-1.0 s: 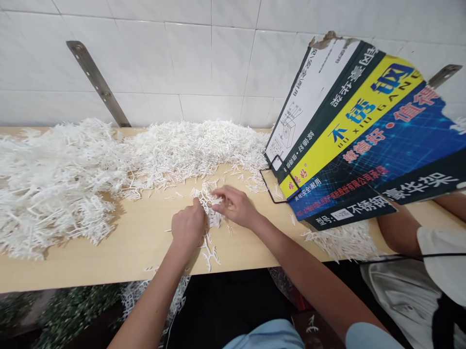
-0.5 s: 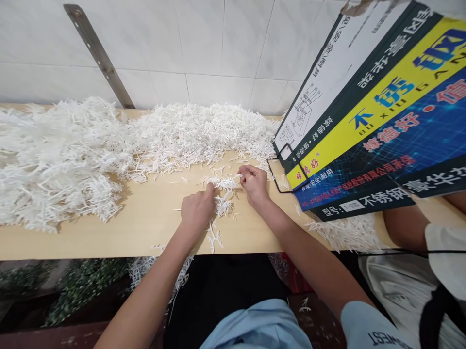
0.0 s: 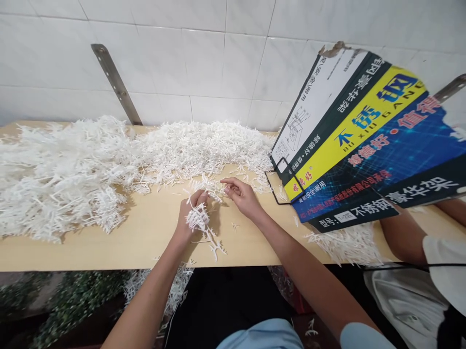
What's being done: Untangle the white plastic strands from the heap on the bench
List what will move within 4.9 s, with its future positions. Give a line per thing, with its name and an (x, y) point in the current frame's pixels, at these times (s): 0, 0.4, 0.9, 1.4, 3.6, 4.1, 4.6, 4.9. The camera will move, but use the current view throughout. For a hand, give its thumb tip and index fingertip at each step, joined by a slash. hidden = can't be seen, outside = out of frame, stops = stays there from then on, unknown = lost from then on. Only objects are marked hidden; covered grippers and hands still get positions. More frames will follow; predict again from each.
tangled bunch of white plastic strands: (199, 218) (206, 211) (203, 213) (204, 215) (215, 214) (210, 221) stops
left hand: (207, 193)/(210, 204) (210, 195)/(211, 200) (210, 192)/(211, 200) (212, 196)/(211, 206) (217, 204)/(214, 212) (216, 201)/(214, 209) unknown
right hand: (224, 189)/(220, 183) (218, 193)/(220, 201) (223, 188)/(219, 181) (230, 179)/(229, 172) (224, 185)/(221, 183) (228, 182)/(223, 180) (244, 177)/(248, 186) (230, 181)/(230, 180)

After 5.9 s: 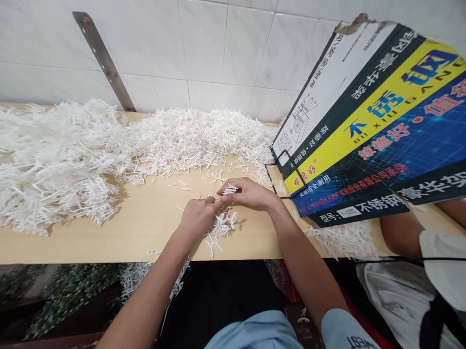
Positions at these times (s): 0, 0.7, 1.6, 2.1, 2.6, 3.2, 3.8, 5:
tangled bunch of white plastic strands: (223, 218) (223, 213) (224, 218) (225, 215) (212, 219) (203, 214) (197, 216) (209, 212)
left hand: (210, 212)/(221, 202) (206, 212)/(216, 208) (206, 217)/(215, 211) (205, 216)/(215, 211) (209, 193)/(210, 196) (207, 189)/(208, 197) (213, 188)/(211, 200) (213, 196)/(212, 200)
right hand: (221, 199)/(220, 197) (233, 173)/(233, 183) (249, 164)/(245, 171) (232, 175)/(231, 185) (231, 176)/(223, 175) (210, 202)/(208, 188) (211, 197)/(205, 188) (215, 200)/(216, 209)

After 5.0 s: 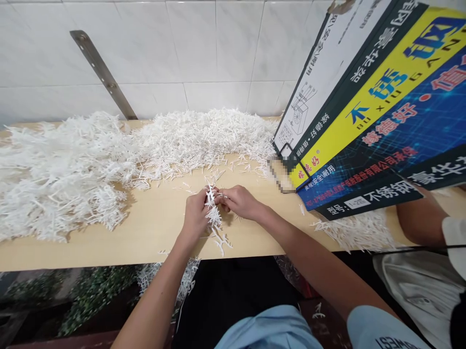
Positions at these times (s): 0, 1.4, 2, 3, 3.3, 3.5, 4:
tangled bunch of white plastic strands: (213, 211) (198, 208) (204, 213) (215, 227) (214, 230) (216, 232) (220, 233)
left hand: (215, 196)/(215, 199) (208, 187)/(207, 199) (213, 194)/(210, 204) (188, 244)/(195, 235) (177, 257)/(182, 238) (185, 262)/(186, 240) (209, 217)/(219, 213)
right hand: (218, 199)/(220, 207) (230, 175)/(226, 181) (242, 167)/(236, 171) (228, 213)/(234, 216) (224, 218)/(228, 219) (220, 226)/(224, 226) (217, 234)/(215, 224)

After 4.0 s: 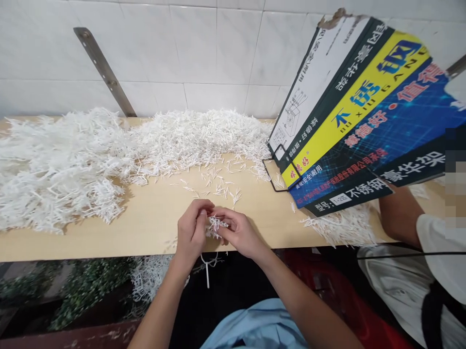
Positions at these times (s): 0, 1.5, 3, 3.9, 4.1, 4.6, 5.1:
tangled bunch of white plastic strands: (215, 227) (208, 206) (219, 212) (225, 212) (223, 210) (218, 212) (223, 215)
left hand: (205, 211)/(215, 208) (208, 209)/(207, 219) (222, 207)/(218, 202) (219, 203)/(219, 214) (219, 201)/(217, 210) (212, 200)/(214, 209) (212, 200)/(212, 214)
right hand: (212, 227)/(210, 218) (222, 198)/(222, 206) (221, 197)/(219, 198) (224, 194)/(224, 198) (224, 197)/(222, 202) (216, 204)/(212, 198) (233, 189)/(232, 186)

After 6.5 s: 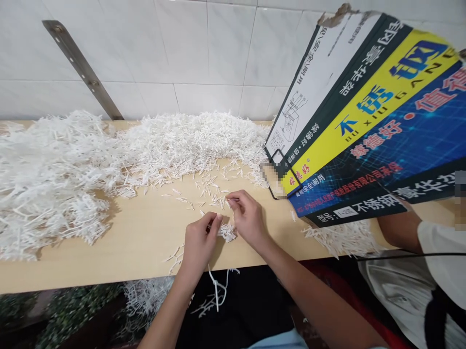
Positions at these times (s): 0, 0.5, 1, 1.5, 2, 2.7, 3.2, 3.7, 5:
tangled bunch of white plastic strands: (226, 232) (220, 227) (221, 233) (231, 228) (231, 230) (234, 228) (229, 223) (225, 221) (229, 218)
left hand: (221, 216)/(221, 228) (210, 211)/(219, 222) (211, 213)/(220, 225) (232, 225)/(227, 231) (227, 227)/(224, 239) (228, 226)/(226, 238) (228, 220)/(229, 228) (224, 217)/(221, 229) (228, 218)/(227, 223)
right hand: (234, 197)/(228, 198) (224, 212)/(219, 214) (215, 235)/(198, 224) (238, 214)/(234, 216) (231, 220)/(230, 228) (242, 210)/(238, 218) (233, 214)/(229, 219) (244, 204)/(242, 189) (235, 214)/(229, 206)

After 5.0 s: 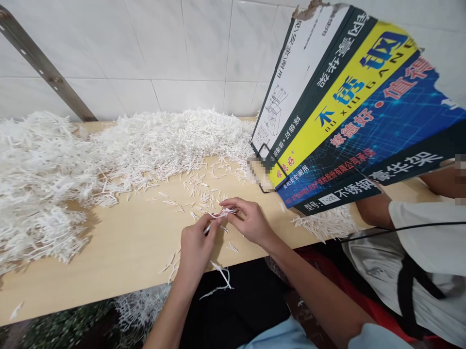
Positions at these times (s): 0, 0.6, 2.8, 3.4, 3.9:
tangled bunch of white plastic strands: (220, 217) (209, 218) hidden hidden hidden
left hand: (219, 218)/(219, 223) (210, 215)/(208, 229) (163, 306)/(171, 295) (188, 203)/(173, 188) (178, 167)/(163, 154)
right hand: (226, 213)/(219, 205) (226, 205)/(219, 194) (230, 319)/(226, 283) (173, 184)/(176, 157) (184, 170)/(190, 173)

